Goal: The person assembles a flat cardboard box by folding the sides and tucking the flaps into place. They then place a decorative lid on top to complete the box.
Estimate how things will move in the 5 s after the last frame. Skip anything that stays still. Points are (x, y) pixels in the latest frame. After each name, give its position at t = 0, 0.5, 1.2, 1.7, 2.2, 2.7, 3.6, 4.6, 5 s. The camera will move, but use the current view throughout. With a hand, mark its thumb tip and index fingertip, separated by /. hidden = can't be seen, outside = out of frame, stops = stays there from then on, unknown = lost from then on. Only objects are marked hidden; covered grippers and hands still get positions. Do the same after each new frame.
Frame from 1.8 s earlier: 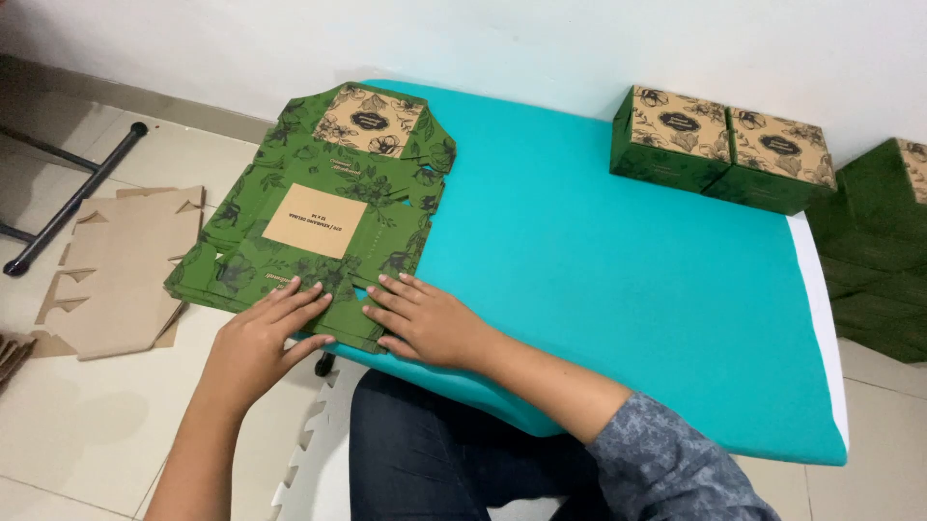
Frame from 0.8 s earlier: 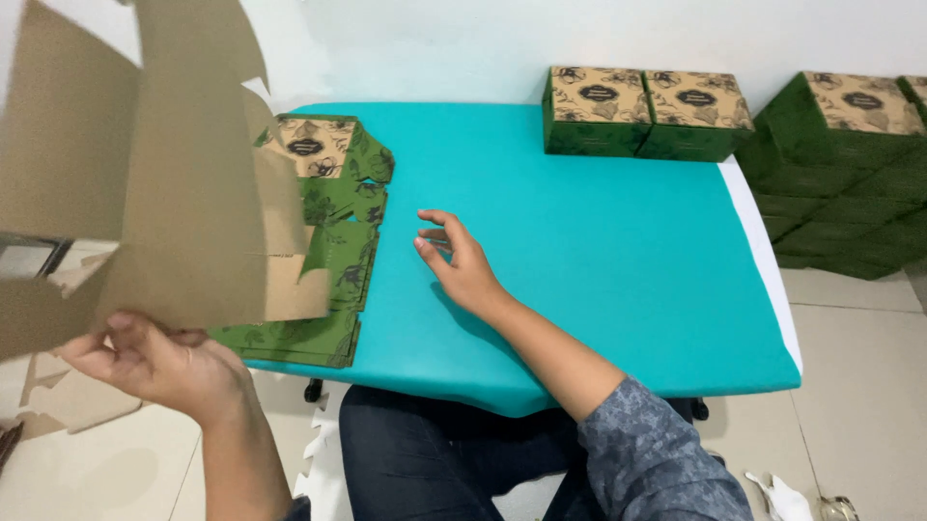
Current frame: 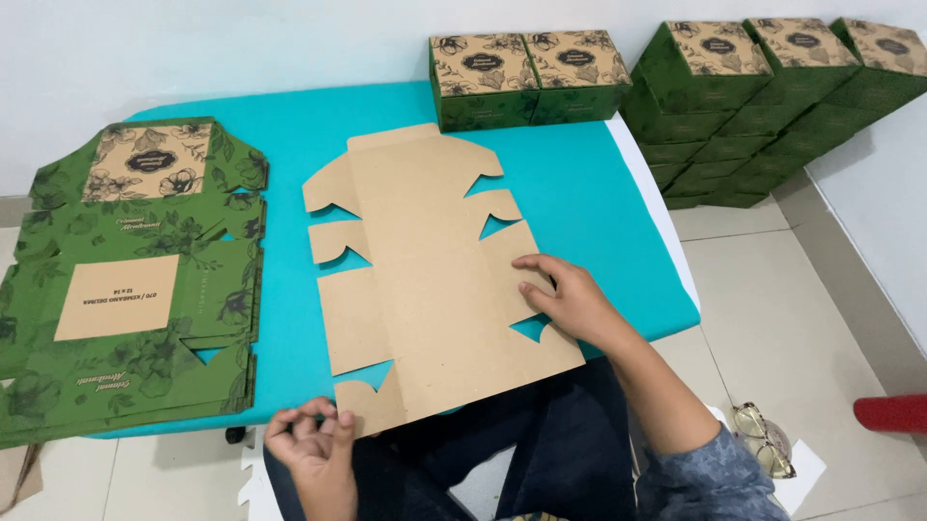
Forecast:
green and brown cardboard box blank: (426, 268) (426, 271) (448, 234) (447, 236) (447, 244) (452, 244) (453, 251) (460, 284) (448, 291)
left hand: (343, 417)/(298, 419) (332, 425)/(301, 420) (406, 386)/(387, 355) (389, 393)/(387, 360) (377, 320)/(365, 303) (452, 357)/(442, 313) (416, 389)/(396, 334) (369, 377)/(367, 363) (339, 364)/(308, 338)
right hand: (523, 285)/(514, 265) (530, 305)/(514, 280) (541, 268)/(537, 241) (527, 374)/(506, 319) (511, 296)/(526, 291) (451, 360)/(443, 322) (501, 376)/(505, 317) (594, 382)/(571, 341) (579, 367)/(574, 333)

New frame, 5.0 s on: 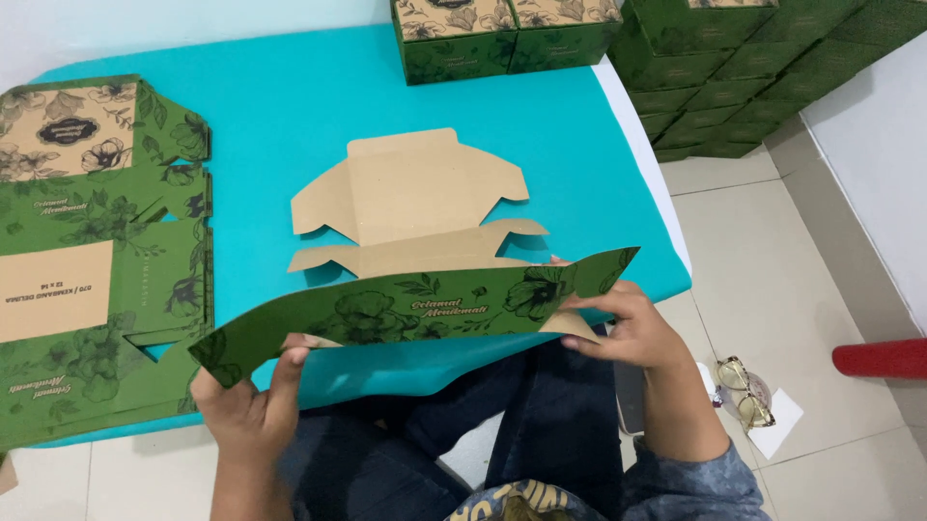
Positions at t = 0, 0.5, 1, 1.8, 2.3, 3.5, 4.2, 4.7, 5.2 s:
green and brown cardboard box blank: (420, 268) (429, 274) (428, 281) (428, 268) (429, 271) (439, 268) (429, 240) stops
left hand: (302, 354)/(264, 330) (278, 394)/(302, 387) (327, 280)/(259, 230) (419, 332)/(410, 281) (384, 356)/(367, 302) (340, 350)/(306, 300) (401, 339)/(398, 303) (401, 338)/(396, 303) (381, 351)/(315, 301)
right hand: (564, 343)/(558, 307) (583, 305)/(566, 303) (539, 264)/(538, 254) (427, 377)/(423, 318) (477, 374)/(480, 308) (569, 294)/(579, 238) (527, 264)/(544, 225) (422, 373)/(408, 333) (513, 340)/(506, 296)

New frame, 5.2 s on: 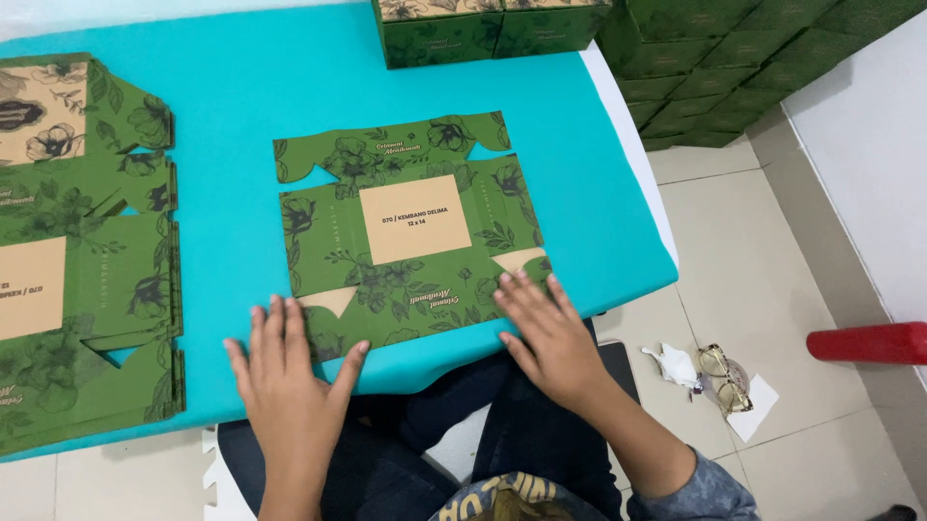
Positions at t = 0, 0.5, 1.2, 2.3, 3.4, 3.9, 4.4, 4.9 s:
green and brown cardboard box blank: (411, 232) (412, 237) (439, 221) (422, 225) stops
left hand: (363, 349)/(291, 299) (337, 345)/(312, 336) (335, 345)/(304, 339) (279, 365)/(311, 328) (301, 315)/(301, 273) (308, 321)/(328, 292) (326, 314)/(329, 294) (351, 316)/(322, 297)
right hand: (500, 336)/(492, 290) (534, 205)/(545, 167) (561, 180)/(607, 76) (422, 385)/(383, 324) (325, 360)/(309, 323) (413, 335)/(387, 303) (475, 294)/(438, 261) (454, 290)/(448, 280)

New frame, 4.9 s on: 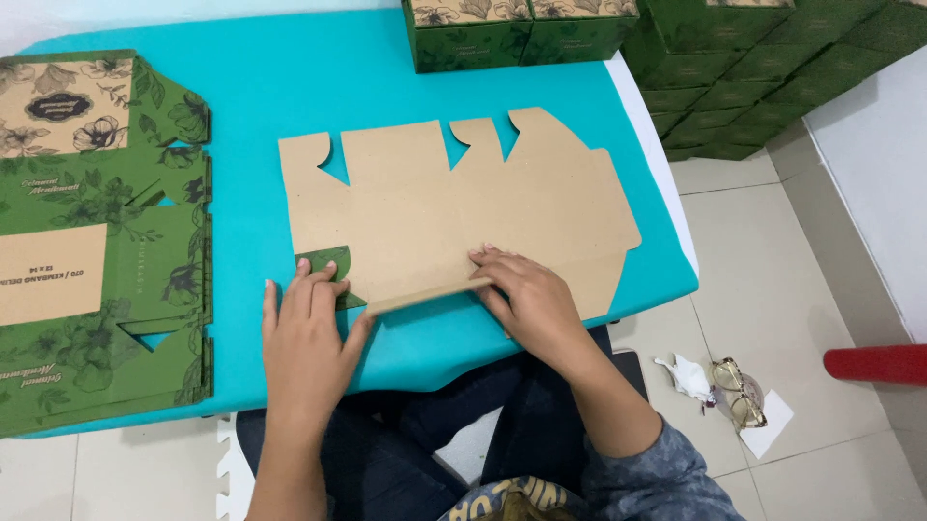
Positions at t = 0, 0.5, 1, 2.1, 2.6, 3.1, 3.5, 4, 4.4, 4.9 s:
left hand: (375, 311)/(347, 291) (377, 299)/(392, 263) (380, 296)/(392, 263) (479, 319)/(477, 277) (479, 317)/(483, 282) (494, 311)/(487, 275) (500, 316)/(483, 276) (542, 310)/(514, 274) (551, 317)/(523, 267) (579, 320)/(547, 260)
right hand: (476, 289)/(470, 279) (462, 271)/(447, 241) (438, 314)/(431, 277) (548, 290)/(528, 258) (547, 286)/(530, 260) (524, 267)/(519, 225) (522, 305)/(508, 266) (545, 296)/(520, 269) (620, 291)/(603, 256) (592, 245)/(621, 210)

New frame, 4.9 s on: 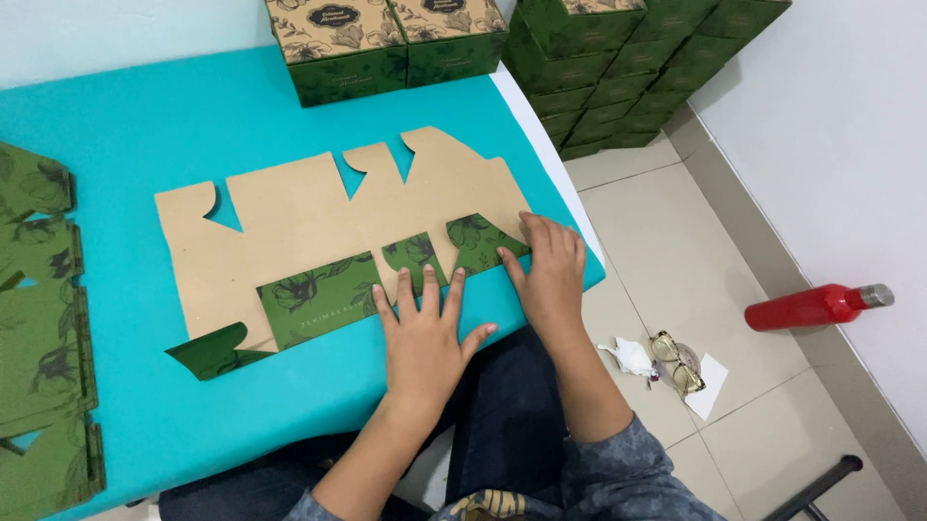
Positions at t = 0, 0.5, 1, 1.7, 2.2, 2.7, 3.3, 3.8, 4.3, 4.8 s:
green and brown cardboard box blank: (356, 240) (357, 240) (320, 241) (299, 248) (260, 261) (266, 260) (241, 293) (319, 303) (361, 261) (363, 266)
left hand: (497, 327)/(458, 274) (492, 326)/(459, 275) (421, 354)/(389, 324) (304, 362)/(265, 335) (272, 417)/(257, 369) (270, 414)/(254, 368) (300, 460)/(316, 428) (223, 487)/(244, 455) (193, 357)/(205, 317) (216, 383)/(222, 335)
right hand: (502, 252)/(522, 214) (485, 283)/(482, 242) (516, 315)/(487, 298) (377, 394)/(371, 387) (301, 411)/(278, 395) (342, 430)/(322, 383) (364, 391)/(327, 381) (395, 357)/(370, 328) (375, 363)/(376, 320) (374, 372)/(375, 328)

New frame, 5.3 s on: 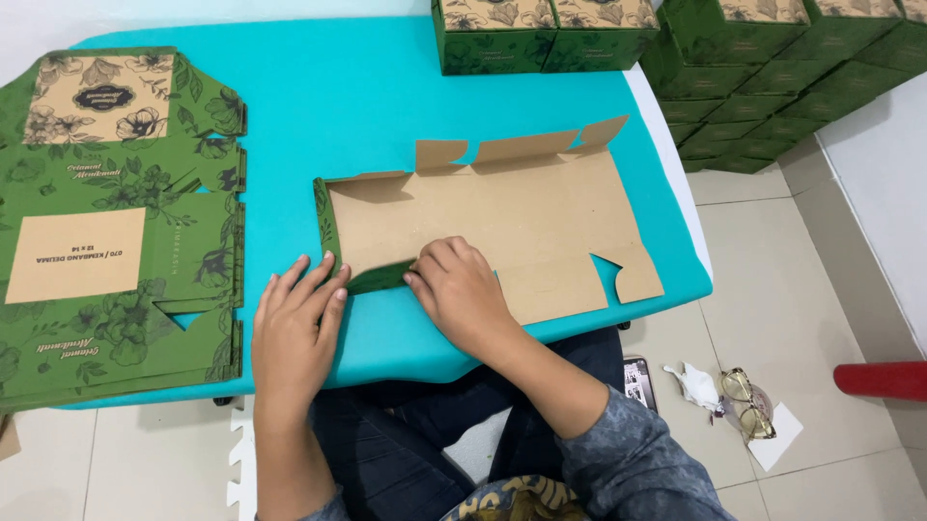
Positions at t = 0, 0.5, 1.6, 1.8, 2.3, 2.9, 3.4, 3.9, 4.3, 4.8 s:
left hand: (342, 290)/(348, 267) (346, 284)/(343, 257) (407, 315)/(417, 267) (410, 313)/(419, 272) (420, 317)/(428, 277) (424, 318)/(428, 276) (442, 315)/(439, 267) (436, 315)/(440, 269) (485, 309)/(468, 271) (491, 314)/(491, 266)
right hand: (407, 276)/(417, 272) (350, 331)/(352, 281) (418, 315)/(413, 283) (463, 297)/(446, 272) (484, 295)/(490, 273) (479, 267)/(493, 266) (458, 283)/(450, 255) (499, 279)/(480, 252) (484, 296)/(468, 261) (546, 276)/(523, 248)

